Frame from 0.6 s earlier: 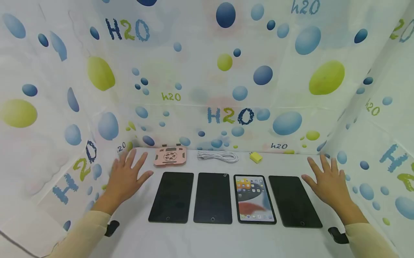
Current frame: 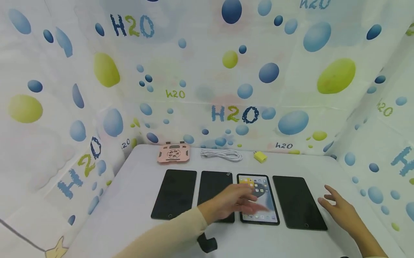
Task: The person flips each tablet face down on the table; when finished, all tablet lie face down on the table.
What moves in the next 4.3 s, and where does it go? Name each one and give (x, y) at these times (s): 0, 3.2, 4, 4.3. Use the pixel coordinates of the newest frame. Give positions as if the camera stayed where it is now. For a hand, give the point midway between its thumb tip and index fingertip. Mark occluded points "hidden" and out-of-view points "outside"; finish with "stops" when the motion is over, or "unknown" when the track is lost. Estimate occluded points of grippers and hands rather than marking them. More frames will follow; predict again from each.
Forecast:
large dark gray tablet: (299, 201) (291, 187) (301, 188) (301, 190)
left hand: (249, 190) (295, 191) (288, 196) (284, 199)
right hand: (318, 190) (294, 188) (308, 191) (309, 190)

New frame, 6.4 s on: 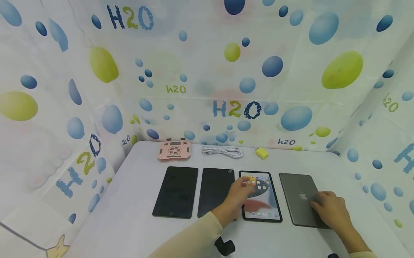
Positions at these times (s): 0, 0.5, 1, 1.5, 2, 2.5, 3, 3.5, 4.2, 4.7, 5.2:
silver tablet with colorful screen: (259, 196) (259, 196) (259, 196) (259, 195) (261, 193) (260, 190) (257, 189) (254, 188) (258, 184) (261, 187) (265, 189)
left hand: (249, 185) (240, 186) (247, 191) (247, 191) (246, 191) (248, 190) (250, 186) (253, 183) (255, 183) (249, 183) (246, 190)
right hand: (307, 198) (280, 189) (274, 190) (272, 191) (274, 189) (271, 182) (264, 179) (259, 179) (254, 178) (262, 185) (267, 186)

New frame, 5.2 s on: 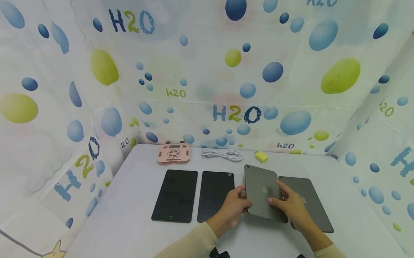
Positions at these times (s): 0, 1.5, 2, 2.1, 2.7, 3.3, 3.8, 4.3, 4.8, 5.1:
left hand: (246, 194) (248, 196) (249, 196) (248, 196) (218, 187) (202, 187) (201, 190) (205, 190) (207, 189) (211, 188)
right hand: (266, 190) (266, 194) (266, 194) (266, 194) (265, 194) (255, 188) (239, 188) (229, 188) stops

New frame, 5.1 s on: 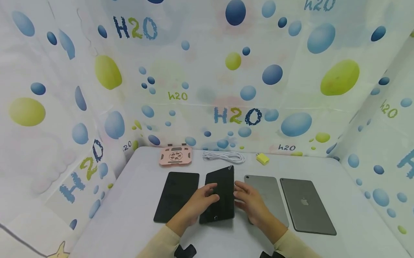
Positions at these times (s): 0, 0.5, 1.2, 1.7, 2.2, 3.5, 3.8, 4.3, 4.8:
gray tablet with corner sticker: (218, 195) (215, 193) (215, 190) (222, 189) (226, 187) (225, 195) (225, 196) stops
left hand: (212, 190) (214, 189) (214, 187) (211, 182) (211, 186) (204, 196) (203, 196) (205, 198) (206, 199)
right hand: (229, 187) (220, 185) (213, 185) (220, 188) (230, 187) (231, 190) (232, 188) stops

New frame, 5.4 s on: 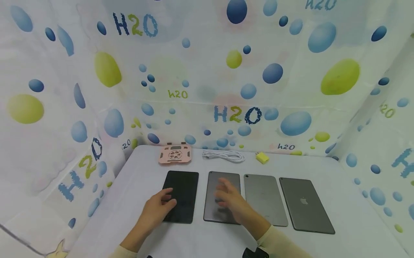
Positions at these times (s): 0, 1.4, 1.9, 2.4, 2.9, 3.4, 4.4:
dark gray tablet with black screen: (177, 196) (177, 196) (177, 193) (175, 189) (175, 186) stops
left hand: (170, 195) (162, 197) (168, 200) (169, 206) (166, 202) (167, 196) (158, 194)
right hand: (213, 185) (189, 192) (184, 190) (178, 192) (171, 189) (167, 190) (189, 183)

